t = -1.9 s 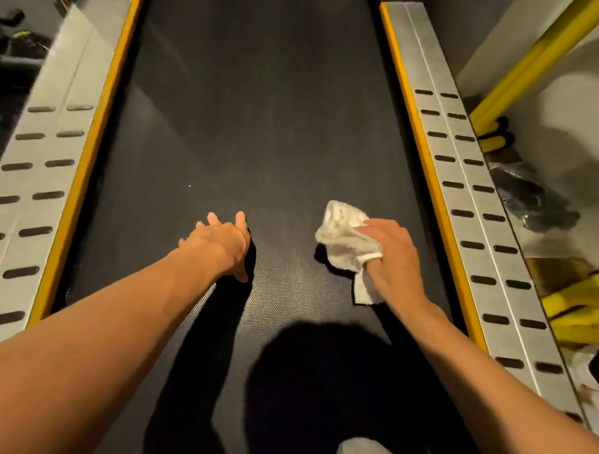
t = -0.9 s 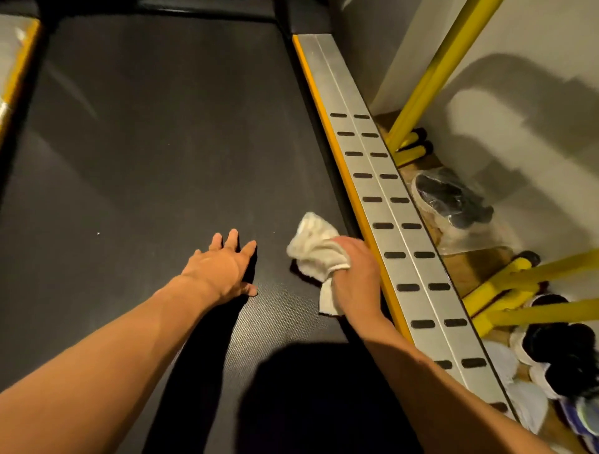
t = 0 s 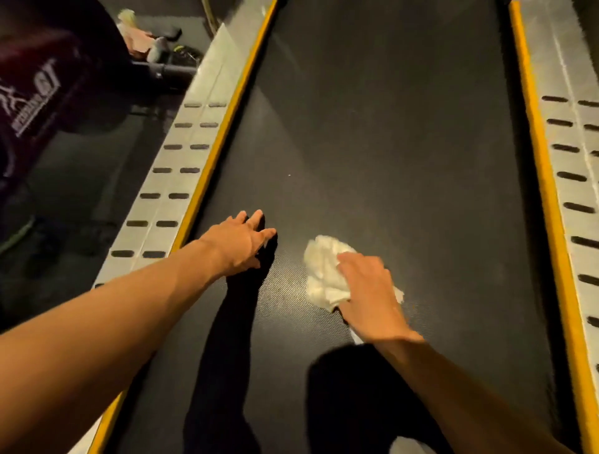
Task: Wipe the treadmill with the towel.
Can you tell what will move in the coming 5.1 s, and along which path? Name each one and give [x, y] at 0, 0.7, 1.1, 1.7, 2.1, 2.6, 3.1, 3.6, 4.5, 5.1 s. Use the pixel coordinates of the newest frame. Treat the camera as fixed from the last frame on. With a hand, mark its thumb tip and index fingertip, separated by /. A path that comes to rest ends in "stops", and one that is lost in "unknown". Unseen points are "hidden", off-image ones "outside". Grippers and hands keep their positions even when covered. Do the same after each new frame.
white towel: [333, 275] [301, 255] [281, 256] [243, 289] [217, 300] [198, 313] [191, 305] [194, 327] [201, 318] [240, 352]
left hand: [260, 261]/[274, 223] [221, 263]/[249, 240] [212, 263]/[230, 245] [168, 271]/[175, 231] [163, 259]/[165, 253] [159, 271]/[166, 239] [163, 272]/[166, 239] [165, 271]/[168, 238] [163, 271]/[165, 240] [169, 299]/[166, 260]
right hand: [348, 301]/[335, 275] [319, 261]/[299, 252] [298, 258]/[282, 249] [267, 305]/[242, 290] [242, 318]/[212, 297] [223, 317]/[193, 296] [209, 317]/[193, 303] [217, 326]/[197, 322] [219, 313]/[197, 300] [266, 361]/[244, 353]

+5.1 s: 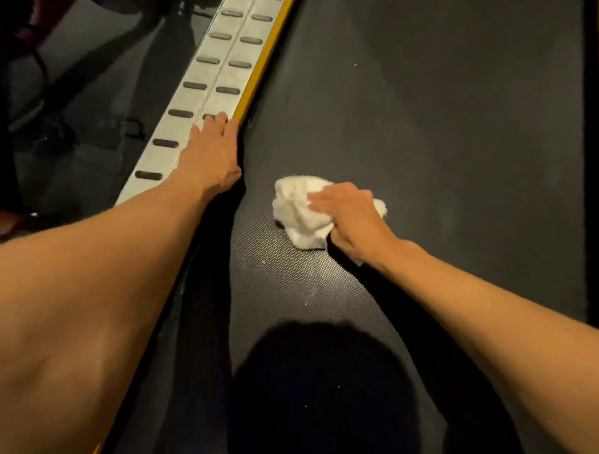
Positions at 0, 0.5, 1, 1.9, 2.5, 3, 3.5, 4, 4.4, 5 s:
white towel: [309, 213] [351, 247] [443, 222] [499, 262] [492, 308] [492, 316] [454, 290] [395, 247] [314, 263] [257, 268]
left hand: [232, 163]/[232, 122] [279, 184]/[297, 156] [334, 213]/[352, 184] [368, 234]/[369, 191] [396, 247]/[399, 206] [397, 252]/[402, 218] [324, 233]/[343, 200] [233, 232]/[247, 192] [213, 247]/[217, 203] [178, 255]/[180, 219]
right hand: [338, 221]/[311, 217] [379, 247]/[349, 238] [472, 240]/[443, 227] [504, 274]/[497, 269] [522, 323]/[500, 297] [528, 347]/[502, 307] [484, 334]/[470, 285] [393, 260]/[404, 249] [331, 269]/[326, 246] [285, 289]/[262, 257]

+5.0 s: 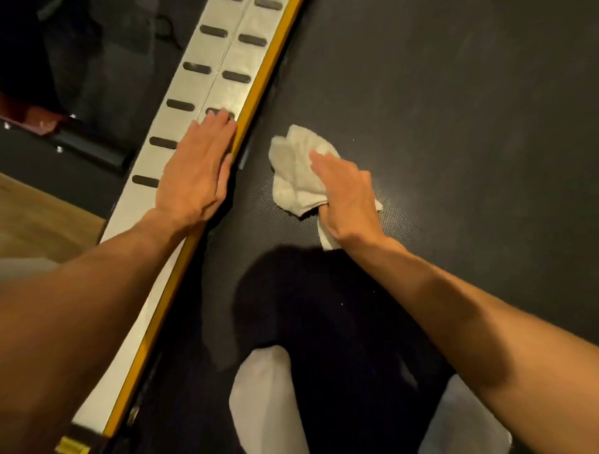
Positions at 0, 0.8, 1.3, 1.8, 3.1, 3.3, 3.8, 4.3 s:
white towel: [305, 178] [275, 194] [254, 232] [238, 249] [300, 292] [302, 305] [305, 356] [367, 308]
left hand: [231, 154]/[232, 117] [235, 155]/[232, 120] [233, 155]/[229, 113] [233, 155]/[226, 114] [216, 246]/[219, 216] [213, 267]/[216, 236] [256, 277]/[258, 248] [282, 282]/[282, 251]
right hand: [331, 201]/[311, 167] [301, 215]/[268, 185] [281, 246]/[252, 225] [261, 266]/[241, 233] [314, 299]/[300, 284] [316, 317]/[308, 305] [317, 360]/[309, 339] [386, 323]/[382, 313]

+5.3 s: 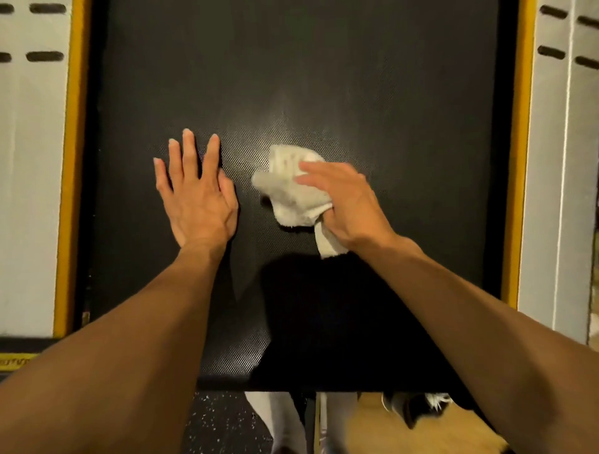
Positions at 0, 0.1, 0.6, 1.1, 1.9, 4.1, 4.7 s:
white towel: [301, 192] [331, 168] [408, 139] [412, 164] [433, 179] [278, 242] [247, 223]
left hand: [218, 171]/[208, 137] [221, 170]/[210, 136] [227, 174]/[208, 136] [318, 184]/[292, 131] [317, 184]/[292, 132] [193, 247]/[174, 186] [182, 249]/[172, 191]
right hand: [332, 212]/[302, 178] [356, 179]/[336, 146] [430, 152]/[420, 128] [426, 183]/[419, 154] [443, 208]/[445, 173] [315, 244]/[286, 217] [269, 242]/[246, 219]

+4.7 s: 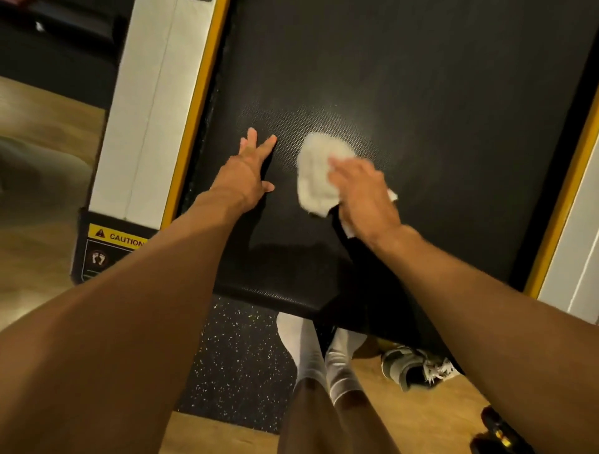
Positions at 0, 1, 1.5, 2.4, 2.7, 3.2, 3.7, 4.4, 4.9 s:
white towel: [328, 176] [246, 181] [235, 160] [244, 194] [244, 170] [246, 190] [240, 240] [329, 205] [364, 219]
left hand: [268, 186]/[271, 135] [168, 166]/[170, 121] [170, 166]/[167, 116] [173, 198]/[163, 148] [167, 228]/[164, 168] [161, 226]/[157, 165] [161, 223]/[156, 164] [177, 221]/[160, 167] [274, 234]/[256, 173]
right hand: [343, 195]/[327, 172] [267, 185]/[246, 166] [259, 170]/[239, 143] [252, 209]/[239, 185] [262, 180]/[240, 146] [258, 202]/[239, 187] [261, 238]/[242, 233] [350, 206]/[333, 194] [384, 225]/[369, 213]

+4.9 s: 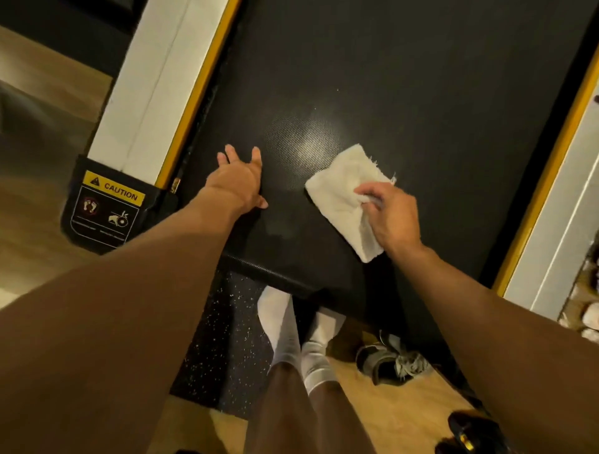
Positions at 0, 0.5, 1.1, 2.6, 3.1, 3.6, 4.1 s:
white towel: [351, 198] [328, 232] [378, 242] [438, 293] [407, 295] [365, 259] [328, 240]
left hand: [265, 204]/[254, 144] [272, 194]/[255, 143] [311, 200]/[310, 149] [339, 225]/[358, 158] [324, 214]/[327, 170] [291, 239]/[306, 188] [190, 220]/[188, 169]
right hand: [369, 205]/[357, 192] [349, 237]/[333, 229] [366, 247]/[392, 217] [450, 286]/[453, 271] [419, 293]/[424, 274] [378, 257]/[382, 241] [335, 239]/[346, 224]

